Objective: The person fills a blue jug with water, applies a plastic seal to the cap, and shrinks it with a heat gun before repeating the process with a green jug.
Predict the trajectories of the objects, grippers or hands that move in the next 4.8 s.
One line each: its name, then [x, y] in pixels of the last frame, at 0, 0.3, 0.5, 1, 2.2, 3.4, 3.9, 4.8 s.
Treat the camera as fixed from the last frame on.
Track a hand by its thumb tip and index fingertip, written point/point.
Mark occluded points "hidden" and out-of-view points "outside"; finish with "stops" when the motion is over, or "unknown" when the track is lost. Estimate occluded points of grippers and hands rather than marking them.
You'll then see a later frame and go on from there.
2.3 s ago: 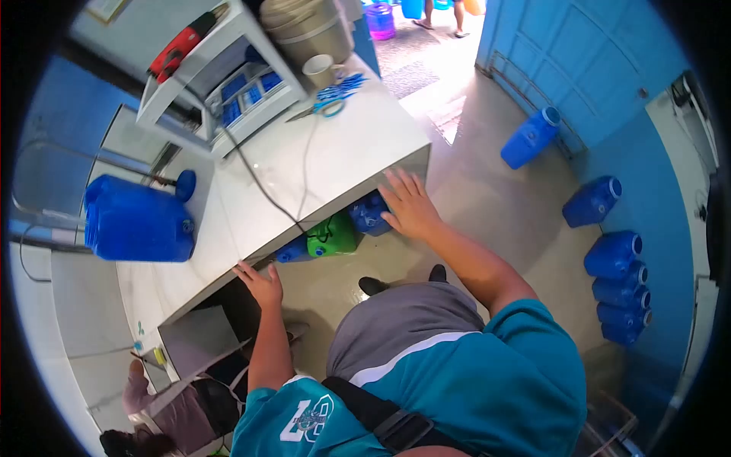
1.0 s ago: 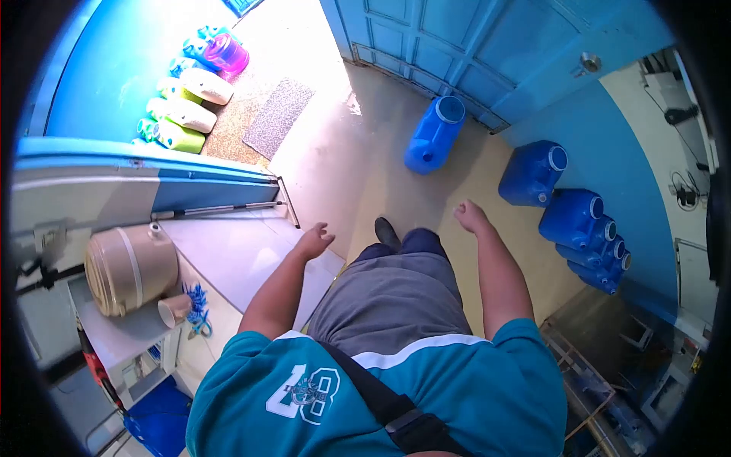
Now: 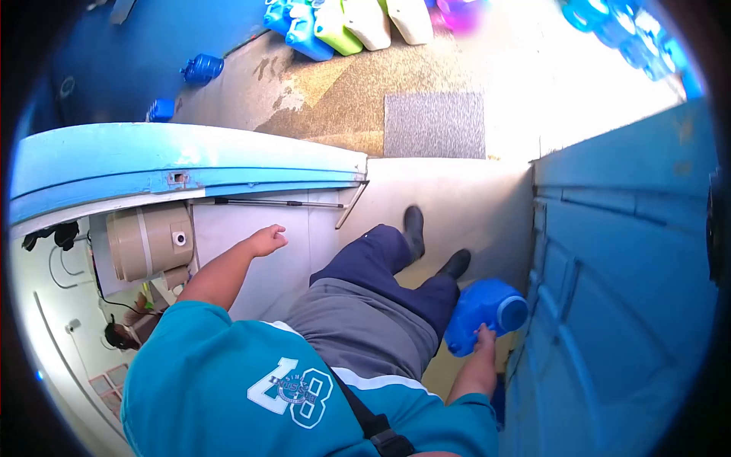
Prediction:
blue plastic water jug with cap: [484, 314] [500, 258] [512, 187] [424, 46] [290, 58] [262, 34] [264, 23] [264, 23]
left hand: [286, 242]/[283, 231] [309, 169]/[308, 160] [312, 107]/[310, 103] [263, 67]/[262, 72] [186, 109]/[186, 113] [189, 91]/[191, 93] [191, 94]/[193, 96] [223, 40]/[230, 35]
right hand: [481, 321]/[482, 322] [487, 273]/[495, 272] [490, 214]/[505, 212] [399, 39]/[410, 38] [276, 56]/[281, 52] [252, 32]/[258, 32] [251, 23]/[257, 20] [241, 110]/[240, 115]

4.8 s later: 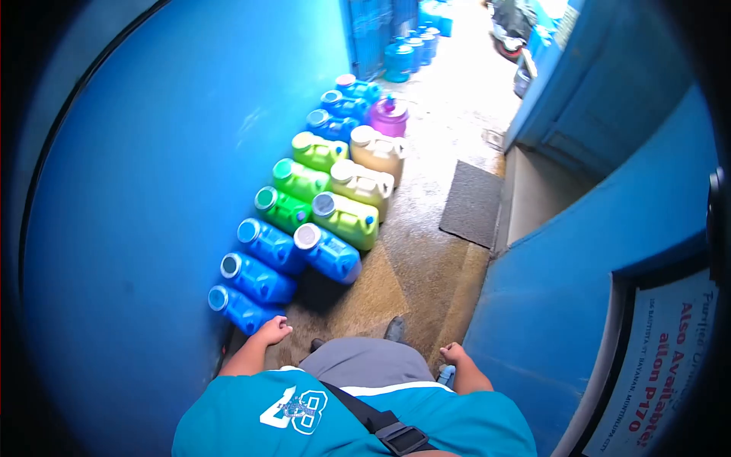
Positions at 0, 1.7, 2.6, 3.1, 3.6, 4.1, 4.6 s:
left hand: [292, 329]/[284, 318] [527, 121]/[523, 118] [618, 156]/[616, 158] [665, 210]/[664, 213] [668, 263]/[666, 266] [669, 343]/[666, 347] [673, 334]/[670, 343]
right hand: [440, 347]/[445, 352] [529, 224]/[526, 237] [590, 200]/[582, 206] [665, 266]/[663, 271] [684, 329]/[682, 335] unknown

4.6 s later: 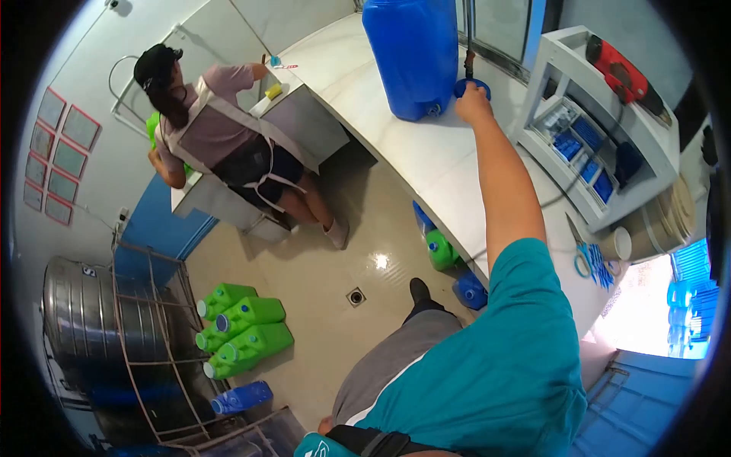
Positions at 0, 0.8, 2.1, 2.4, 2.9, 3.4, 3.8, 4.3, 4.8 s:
left hand: [346, 422]/[340, 408] [285, 319]/[279, 318] [446, 165]/[447, 142] stops
right hand: [460, 99]/[467, 84] [481, 78]/[485, 67] [517, 235]/[549, 233] [525, 206]/[553, 199] [566, 251]/[580, 243] [568, 261]/[581, 254] [576, 260]/[584, 246] [574, 264]/[588, 247] [533, 220]/[555, 215]

